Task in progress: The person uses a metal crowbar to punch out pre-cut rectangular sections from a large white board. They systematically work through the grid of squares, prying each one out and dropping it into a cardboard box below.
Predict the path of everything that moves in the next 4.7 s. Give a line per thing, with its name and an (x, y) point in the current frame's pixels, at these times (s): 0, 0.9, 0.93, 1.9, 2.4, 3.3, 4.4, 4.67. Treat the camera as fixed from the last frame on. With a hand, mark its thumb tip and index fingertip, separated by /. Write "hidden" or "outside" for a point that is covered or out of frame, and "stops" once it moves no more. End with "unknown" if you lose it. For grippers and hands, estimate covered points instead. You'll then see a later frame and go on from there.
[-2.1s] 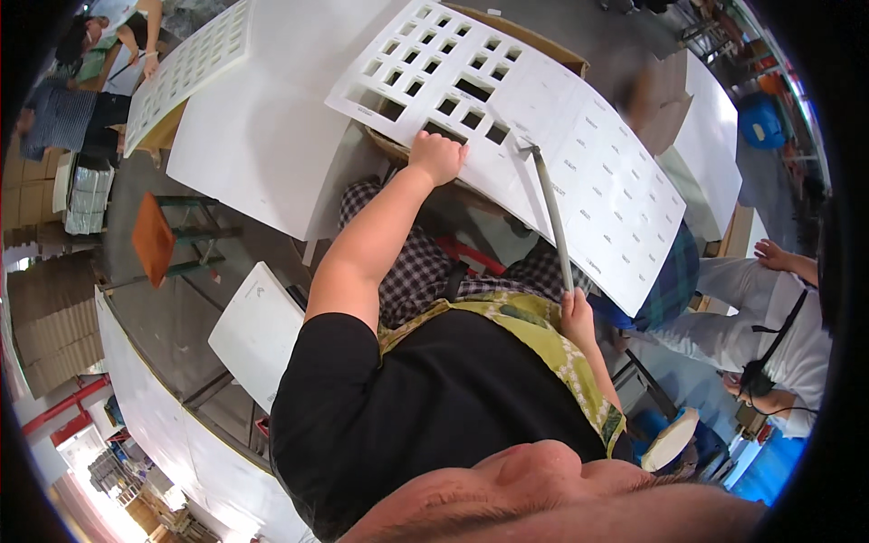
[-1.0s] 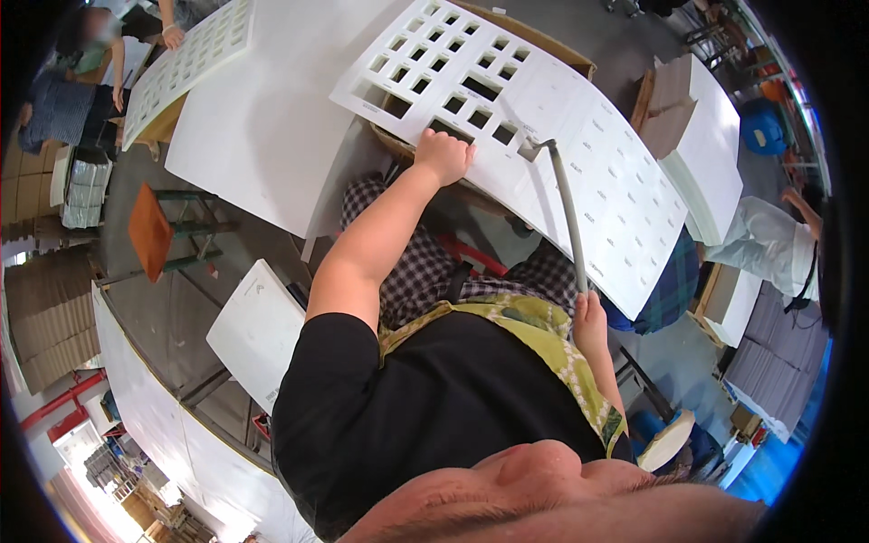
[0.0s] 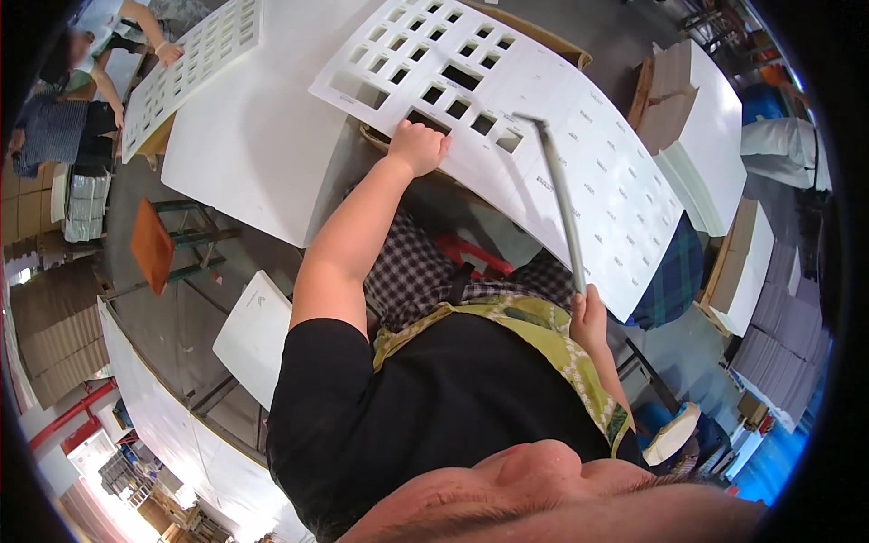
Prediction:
long metal pick hammer: (565, 204) (630, 200) (633, 199) (581, 153) (579, 150) stops
left hand: (448, 140)/(432, 150) (479, 130)/(474, 109) (489, 132)/(494, 107) (502, 133)/(538, 111) (506, 138)/(544, 101) (508, 127)/(539, 103) (517, 120)/(537, 108) (515, 121)/(538, 109)
right hand: (574, 294)/(577, 298) (604, 283)/(592, 294) (604, 279)/(592, 290) (579, 228)/(570, 241) stops

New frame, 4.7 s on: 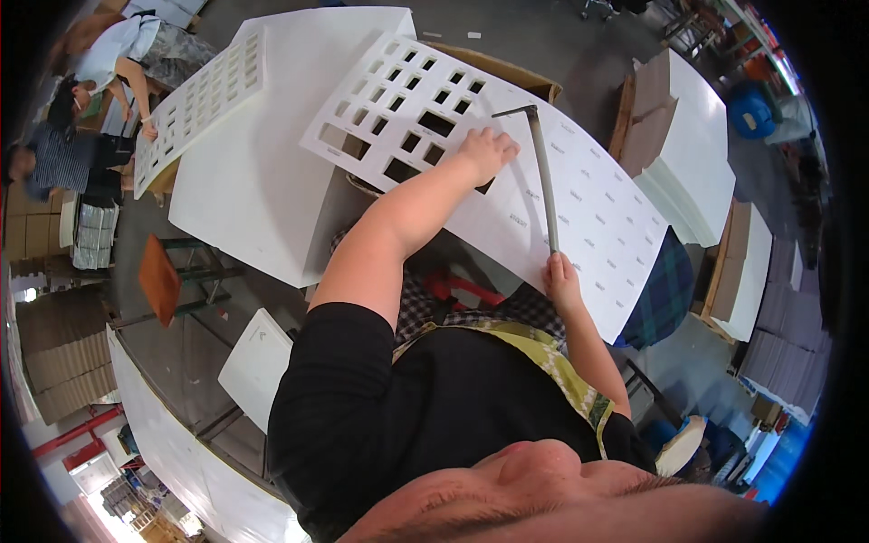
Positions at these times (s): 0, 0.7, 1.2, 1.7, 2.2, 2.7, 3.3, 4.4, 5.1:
long metal pick hammer: (547, 182) (580, 202) (519, 247) (508, 248) (530, 230) (523, 239) (540, 239) (513, 248) (513, 260)
left hand: (492, 161)/(513, 147) (471, 170)/(481, 138) (423, 208)/(412, 179) (419, 210)/(413, 186) (420, 210)/(414, 186) (419, 206)/(412, 183) (416, 208)/(413, 185) (411, 207)/(409, 186) (419, 203)/(419, 174)
right hand: (553, 254)/(548, 268) (575, 278)/(566, 293) (549, 317)/(555, 325) (541, 314)/(547, 318) (543, 315)/(550, 319) (539, 315)/(544, 321) (557, 328)/(556, 340) (543, 324)/(551, 332) (546, 333)/(554, 341)

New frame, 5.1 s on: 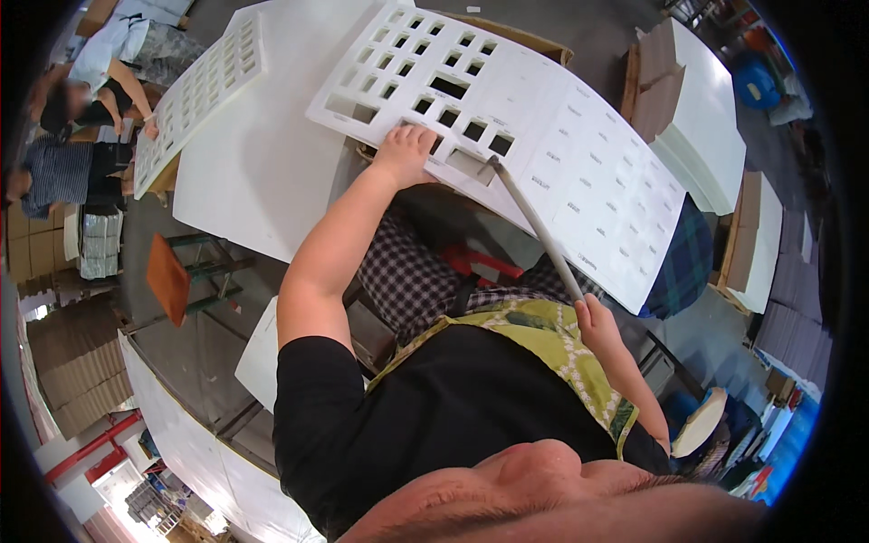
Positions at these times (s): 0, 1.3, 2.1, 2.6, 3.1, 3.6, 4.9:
long metal pick hammer: (539, 229) (556, 168) (562, 167) (629, 139) (571, 145) (608, 124) (583, 121)
left hand: (437, 175)/(435, 144) (480, 211)/(469, 187) (483, 208)/(470, 185) (481, 211)/(470, 188) (482, 210)/(471, 187) (482, 212)/(470, 188) (521, 151)/(502, 139)
right hand: (577, 304)/(585, 313) (593, 244)/(595, 252) (589, 245)/(594, 256) (613, 226)/(609, 237) (599, 213)/(603, 224) (610, 211)/(609, 222) (598, 197)/(596, 214)

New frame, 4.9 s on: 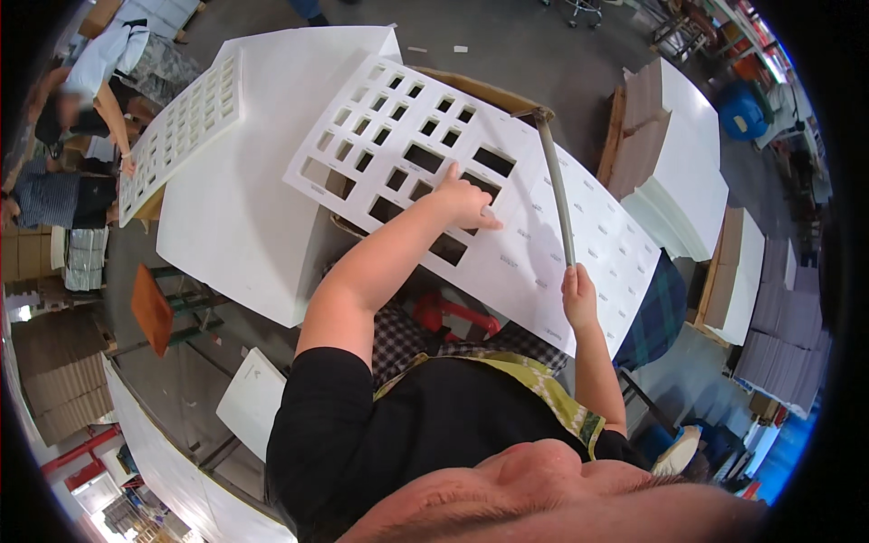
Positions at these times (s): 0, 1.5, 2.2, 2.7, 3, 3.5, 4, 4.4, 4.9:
long metal pick hammer: (558, 190) (573, 164) (562, 163) (568, 162) (577, 167) (554, 199) (559, 200) (590, 206) (553, 203)
left hand: (494, 222)/(476, 207) (490, 215)/(472, 204) (491, 217)/(473, 205) (483, 152)/(489, 135) (488, 140)/(492, 135) (481, 142)/(488, 134) (483, 148)/(486, 137) (488, 138)/(492, 130) (486, 146)/(489, 136)
right hand: (567, 268)/(564, 282) (573, 251)/(568, 267) (573, 247)/(573, 264) (571, 245)/(564, 262) (575, 247)/(568, 264) (572, 271)/(574, 284) (570, 277)/(570, 288) stops

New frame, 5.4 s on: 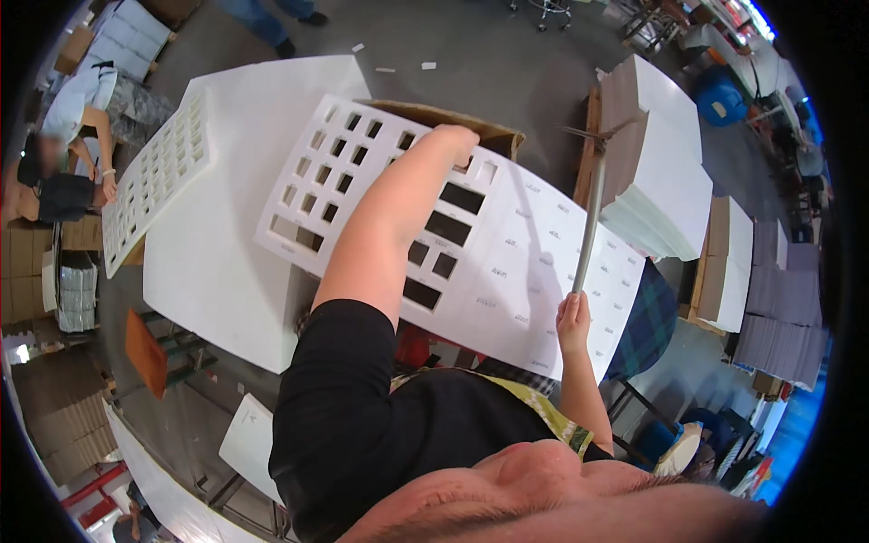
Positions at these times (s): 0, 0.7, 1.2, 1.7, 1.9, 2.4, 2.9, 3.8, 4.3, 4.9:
long metal pick hammer: (593, 217) (539, 123) (577, 172) (573, 236) (519, 229) (551, 221) (503, 232) (555, 218) (545, 216) (577, 222)
large white die-cut board: (470, 239) (459, 239) (459, 238) (465, 238) (466, 238) (465, 237) (465, 239) (460, 233) (456, 229) (453, 232)
left hand: (459, 158)/(468, 147) (436, 153)/(438, 147) (438, 159)/(441, 149) (441, 157)/(443, 151) (443, 160)/(444, 152) (443, 158)/(442, 152) (442, 158)/(447, 144) (437, 157)/(446, 138) (435, 177)/(438, 163) (432, 189)/(435, 159)
right hand: (574, 291)/(568, 302) (554, 180)/(561, 184) (574, 247)/(579, 250) (562, 309)/(559, 319) (547, 309)/(551, 317) (549, 312)/(552, 322) (531, 308)/(536, 320) (544, 291)/(534, 304) (538, 286)/(527, 300) (555, 290)/(552, 301)

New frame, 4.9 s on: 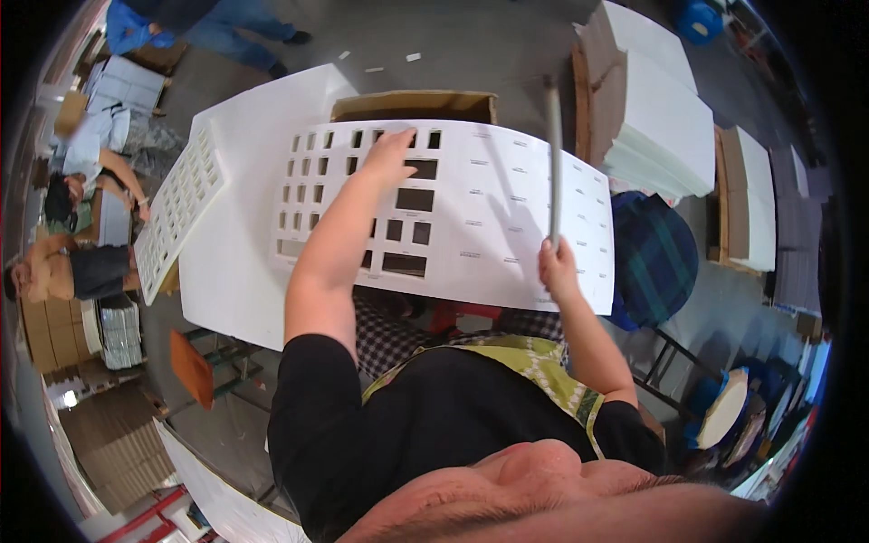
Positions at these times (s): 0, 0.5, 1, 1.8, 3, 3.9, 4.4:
long metal pick hammer: (555, 166) (634, 163) (613, 175) (646, 153) (456, 35) (441, 130) (413, 194)
large white die-cut board: (440, 201) (446, 202) (439, 200) (443, 198) (380, 236) (377, 241) (382, 228)
left hand: (412, 165)/(409, 137) (356, 203)/(343, 197) (332, 231)/(323, 223) (358, 215)/(357, 209) (340, 308)/(333, 300) (366, 257)/(349, 239) (362, 237)/(354, 233)
right hand: (548, 237)/(548, 250) (620, 208)/(621, 213) (604, 197)/(598, 203) (625, 194)/(627, 196) (481, 74)/(486, 70) (490, 191)/(498, 198) (465, 253)/(470, 267)

